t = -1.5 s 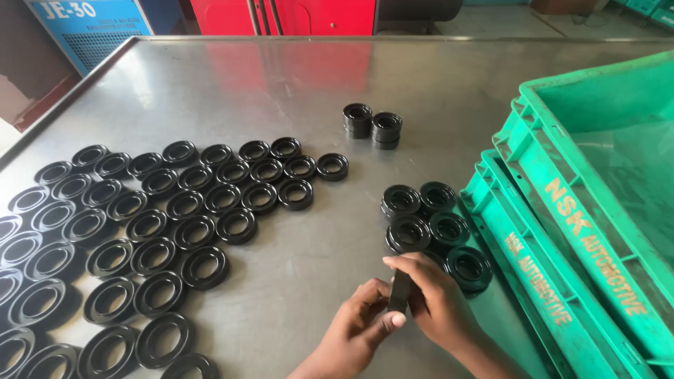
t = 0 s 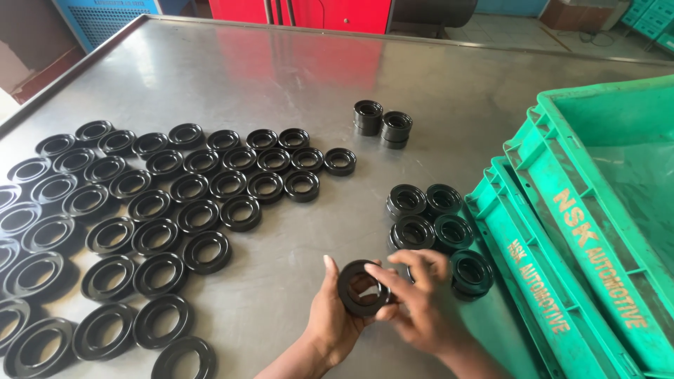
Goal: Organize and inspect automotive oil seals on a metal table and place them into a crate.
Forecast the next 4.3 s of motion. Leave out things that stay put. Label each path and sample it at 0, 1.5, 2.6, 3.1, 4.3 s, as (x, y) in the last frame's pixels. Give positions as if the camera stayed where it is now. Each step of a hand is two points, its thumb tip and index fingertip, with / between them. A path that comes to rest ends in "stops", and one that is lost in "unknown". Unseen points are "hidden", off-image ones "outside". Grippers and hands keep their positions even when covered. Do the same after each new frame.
black oil seal: (363, 287) (436, 195) (448, 194) stops
black oil seal: (339, 161) (355, 230) (382, 264) (387, 255) (385, 258)
left hand: (322, 260)/(375, 264) (357, 232)/(354, 240) (387, 280)/(390, 273) stops
right hand: (375, 307)/(371, 266) (427, 209)/(431, 186) (397, 254)/(376, 228) (396, 251)/(383, 225) (399, 253)/(376, 223)

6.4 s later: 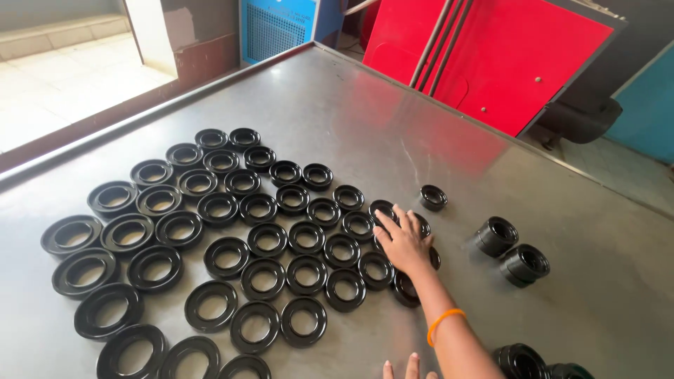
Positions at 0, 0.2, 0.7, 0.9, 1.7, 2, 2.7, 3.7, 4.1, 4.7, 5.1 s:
black oil seal: (427, 259) (425, 277) (415, 347) (417, 378) outside outside outside outside outside outside outside
black oil seal: (383, 212) (383, 217) (365, 307) (389, 337) (389, 337) (389, 337) (389, 337) (389, 337) (389, 337) (396, 345) outside
black oil seal: (406, 288) (403, 309) outside outside stops
black oil seal: (390, 242) (389, 249) (360, 368) (363, 378) stops
black oil seal: (417, 225) (414, 234) (411, 289) stops
left hand: (435, 374)/(424, 376) (435, 376)/(426, 375) outside/(431, 371) (428, 368)/(423, 350) outside outside outside outside outside (399, 374)/(398, 358) outside
right hand: (376, 231)/(381, 208) (371, 248)/(381, 227) (362, 354)/(370, 316) outside/(409, 371) outside outside outside outside outside outside outside

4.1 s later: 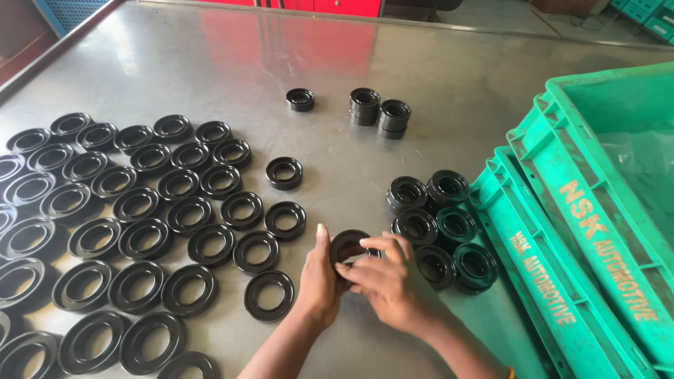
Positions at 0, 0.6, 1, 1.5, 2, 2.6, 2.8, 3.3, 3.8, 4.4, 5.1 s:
black oil seal: (353, 254) (409, 184) stops
black oil seal: (285, 220) (286, 221) (387, 232) (393, 259) (397, 258) (348, 262) (354, 265) (403, 227) (452, 213) (458, 216) (458, 216)
black oil seal: (270, 295) (270, 295) (270, 295) (270, 295) (270, 295) (270, 295) (270, 295) (270, 295) (267, 286) (363, 253) (389, 264)
left hand: (318, 229)/(355, 239) (300, 241)/(295, 231) (381, 259)/(375, 247) (397, 286)/(400, 277) (398, 286)/(399, 279) (313, 238)/(358, 238) (316, 241)/(361, 237) (316, 241)/(291, 263) (291, 288)/(266, 288) (362, 259)/(358, 260) (392, 284)/(395, 277)
right hand: (358, 285)/(339, 262) (400, 206)/(404, 200) (394, 243)/(386, 222) (396, 267)/(381, 235) (394, 264)/(385, 231) (361, 277)/(353, 251) (370, 286)/(364, 257) (386, 262)/(375, 234) (434, 228)/(441, 206) (415, 234)/(418, 209) (397, 258)/(381, 230)

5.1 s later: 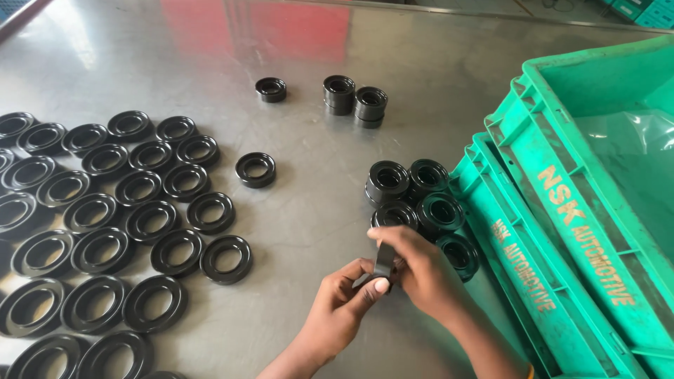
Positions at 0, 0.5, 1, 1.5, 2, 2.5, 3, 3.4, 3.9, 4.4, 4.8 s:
black oil seal: (383, 263) (388, 261) (356, 258) (347, 269) (425, 232) (414, 213) (419, 209) stops
black oil seal: (226, 259) (226, 259) (226, 259) (226, 259) (239, 272) (308, 260) (407, 244) (412, 246) (419, 254) (389, 244) (363, 254)
left hand: (387, 285)/(390, 277) (392, 290)/(388, 283) (320, 248)/(353, 244) (309, 241)/(359, 244) (261, 273)/(232, 261) (330, 225)/(334, 211) (385, 275)/(378, 258) (409, 276)/(407, 270) (412, 281)/(412, 275) (351, 236)/(377, 245) (314, 227)/(373, 231)
right hand: (391, 256)/(374, 229) (396, 262)/(380, 231) (367, 264)/(360, 238) (341, 305)/(327, 262) (414, 258)/(398, 229) (407, 242)/(401, 212) (401, 244)/(392, 223) (402, 250)/(393, 226) (411, 253)/(393, 224) (399, 255)/(388, 227) (380, 285)/(374, 256)

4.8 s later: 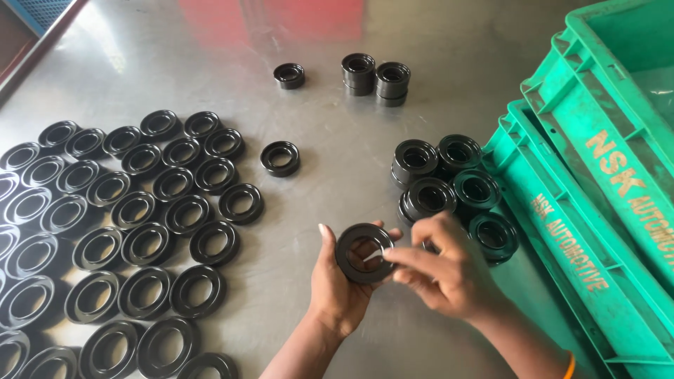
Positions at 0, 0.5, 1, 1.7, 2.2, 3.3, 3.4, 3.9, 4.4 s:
black oil seal: (365, 254) (405, 243) (496, 234) (506, 232) stops
black oil seal: (241, 203) (241, 203) (261, 209) (418, 251) (423, 248) (382, 258) (389, 264) (451, 243) (457, 246)
left hand: (321, 225)/(382, 225) (336, 220)/(339, 212) (281, 223)/(272, 214) (426, 276)/(424, 265) (432, 284)/(428, 272) (333, 228)/(392, 232) (343, 230)/(397, 240) (368, 231)/(373, 231) (304, 170)/(292, 150)
right hand: (388, 282)/(381, 253) (413, 282)/(416, 267) (479, 253)/(502, 246) (421, 242)/(407, 225) (429, 255)/(410, 224) (398, 279)/(392, 254) (396, 284)/(387, 244) (436, 269)/(435, 249) (440, 272)/(432, 233)

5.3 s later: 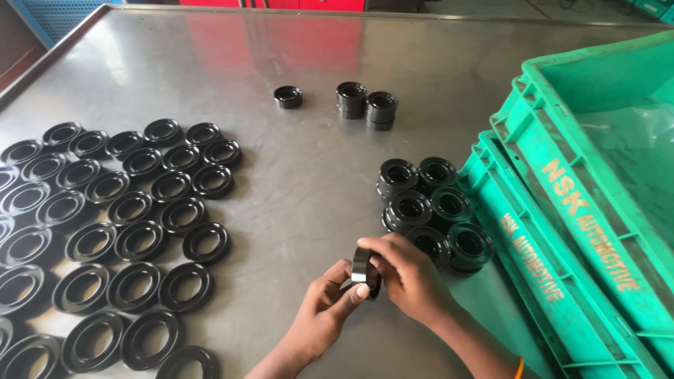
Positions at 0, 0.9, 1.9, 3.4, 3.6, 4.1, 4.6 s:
black oil seal: (363, 272) (368, 277) (338, 275) (342, 223) stops
black oil seal: (206, 243) (206, 243) (206, 243) (364, 267) (367, 278) (352, 263) (332, 279)
left hand: (367, 288)/(371, 283) (368, 287)/(372, 285) (317, 250)/(340, 270) (370, 298)/(367, 290) (372, 299)/(370, 292) (332, 259)/(355, 264) (297, 252)/(342, 262)
right hand: (373, 256)/(364, 239) (373, 267)/(359, 254) (336, 312)/(326, 287) (369, 270)/(354, 251) (368, 271)/(355, 248) (366, 268)/(355, 261) (335, 297)/(331, 261)

